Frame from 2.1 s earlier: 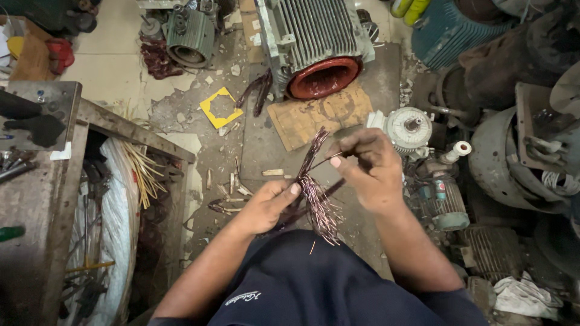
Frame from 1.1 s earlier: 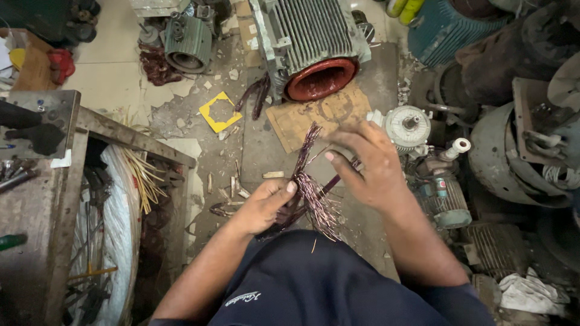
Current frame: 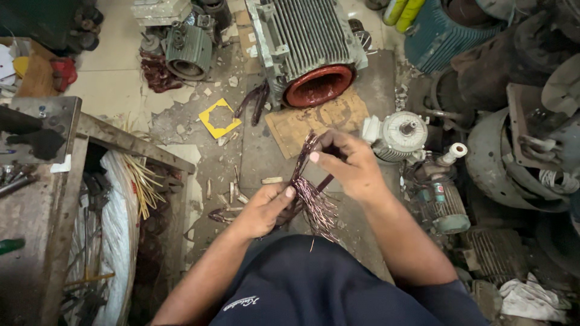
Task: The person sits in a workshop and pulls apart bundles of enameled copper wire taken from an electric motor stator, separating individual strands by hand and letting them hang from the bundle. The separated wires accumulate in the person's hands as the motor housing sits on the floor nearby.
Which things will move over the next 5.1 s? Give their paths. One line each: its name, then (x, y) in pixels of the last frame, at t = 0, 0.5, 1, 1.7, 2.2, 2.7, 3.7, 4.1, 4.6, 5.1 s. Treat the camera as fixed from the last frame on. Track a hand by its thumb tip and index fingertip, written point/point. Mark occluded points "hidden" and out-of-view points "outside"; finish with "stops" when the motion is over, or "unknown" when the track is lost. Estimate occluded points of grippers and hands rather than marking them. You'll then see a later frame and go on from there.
frayed bundle of enameled copper wire: (302, 187) (294, 182) (299, 185) (298, 186) (301, 188) (300, 187) (299, 189) (296, 185) (288, 176) (259, 169)
left hand: (292, 189)/(293, 207) (285, 181)/(290, 200) (289, 188)/(296, 204) (290, 187)/(291, 204) (293, 192)/(303, 204) (292, 188)/(296, 206) (291, 192)/(300, 203) (287, 187)/(293, 201) (280, 179)/(292, 187) (255, 173)/(270, 183)
right hand: (315, 158)/(320, 154) (325, 202)/(325, 191) (321, 163)/(323, 129) (314, 170)/(318, 139) (325, 156)/(338, 144) (327, 167)/(324, 136) (326, 167)/(330, 158) (326, 179)/(309, 163) (315, 199)/(304, 182) (274, 149)/(272, 122)

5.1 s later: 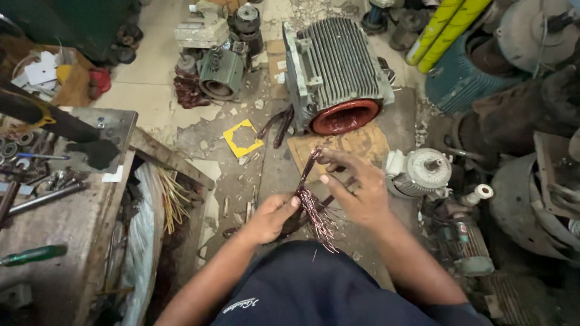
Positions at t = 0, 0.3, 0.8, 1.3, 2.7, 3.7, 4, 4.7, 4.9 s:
frayed bundle of enameled copper wire: (304, 197) (298, 194) (304, 208) (307, 216) (285, 212) (275, 216) stops
left hand: (297, 199)/(308, 210) (290, 197)/(301, 209) (298, 211)/(310, 219) (299, 220)/(311, 226) (280, 217)/(289, 219) (273, 218)/(286, 222) (273, 219)/(288, 221) (273, 216)/(287, 223) (273, 220)/(288, 217)
right hand: (326, 178)/(327, 154) (325, 175)/(337, 166) (334, 196)/(334, 163) (339, 205)/(333, 168) (305, 206)/(298, 190) (290, 209)/(289, 170) (288, 216)/(288, 175) (301, 213)/(306, 199) (307, 238)/(286, 208)

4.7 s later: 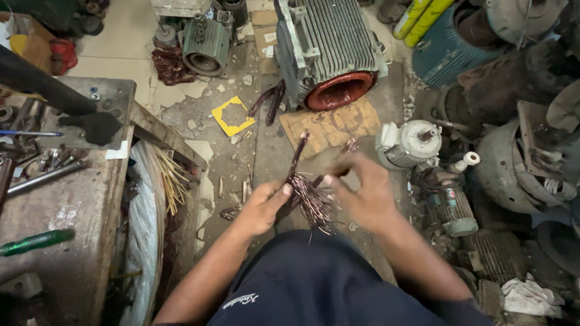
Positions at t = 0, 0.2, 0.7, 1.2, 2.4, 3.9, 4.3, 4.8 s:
frayed bundle of enameled copper wire: (298, 185) (299, 187) (305, 187) (315, 194) (313, 191) (314, 193) (313, 191) (309, 184)
left hand: (291, 188)/(302, 194) (291, 191)/(303, 188) (297, 191)/(309, 191) (308, 199)/(312, 203) (303, 195)/(316, 196) (304, 197)/(313, 206) (303, 195)/(313, 200) (298, 187)/(311, 191)
right hand: (327, 180)/(334, 166) (334, 204)/(315, 175) (322, 182)/(326, 139) (338, 167)/(350, 154) (332, 178)/(338, 139) (345, 171)/(345, 144) (349, 173)/(341, 159) (336, 195)/(331, 188)

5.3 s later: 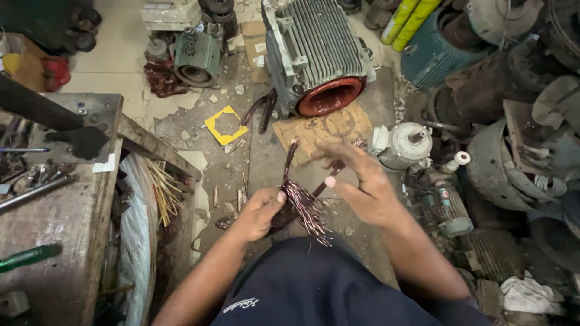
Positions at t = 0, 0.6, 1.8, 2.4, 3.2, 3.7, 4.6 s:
frayed bundle of enameled copper wire: (293, 191) (297, 192) (304, 200) (312, 203) (308, 203) (287, 201) (305, 188)
left hand: (285, 195)/(295, 207) (289, 195)/(302, 205) (294, 204)/(309, 207) (304, 209)/(312, 215) (299, 207)/(298, 227) (273, 198)/(285, 213) (292, 186)/(303, 205)
right hand: (330, 184)/(319, 146) (319, 172)/(328, 164) (324, 196)/(323, 152) (331, 183)/(343, 162) (327, 174)/(342, 155) (316, 178)/(329, 158) (333, 200)/(334, 170)

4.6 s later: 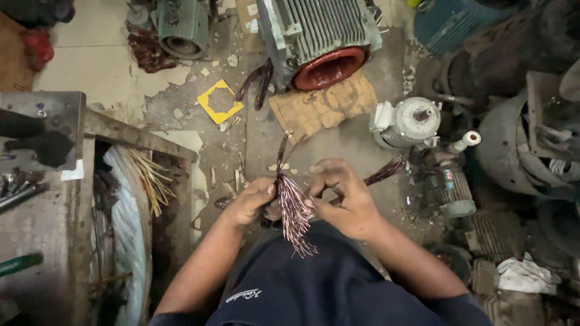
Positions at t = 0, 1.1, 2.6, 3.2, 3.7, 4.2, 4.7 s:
frayed bundle of enameled copper wire: (286, 188) (306, 188) (337, 203) (347, 208) (353, 217) (349, 203) (329, 182)
left hand: (271, 188)/(286, 205) (296, 190)/(312, 186) (316, 202)/(326, 210) (327, 207)/(332, 215) (335, 217)/(332, 225) (326, 204)/(338, 207) (313, 184)/(328, 186)
right hand: (315, 204)/(317, 171) (349, 160)/(350, 134) (369, 206)/(367, 195) (391, 215)/(386, 202) (387, 236)/(385, 220) (385, 212)/(388, 201) (375, 190)/(380, 183)

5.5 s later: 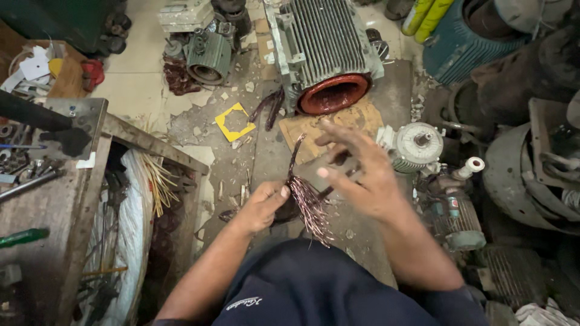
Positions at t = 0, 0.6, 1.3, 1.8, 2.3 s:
frayed bundle of enameled copper wire: (297, 187) (292, 191) (283, 202) (282, 204) (280, 198)
left hand: (288, 189)/(303, 197) (280, 195)/(295, 204) (270, 206)/(292, 208) (267, 205)/(288, 209) (270, 192)/(289, 205)
right hand: (325, 172)/(327, 127) (313, 177)/(313, 142) (310, 174)/(322, 152) (317, 178)/(329, 156) (306, 232)/(295, 207)

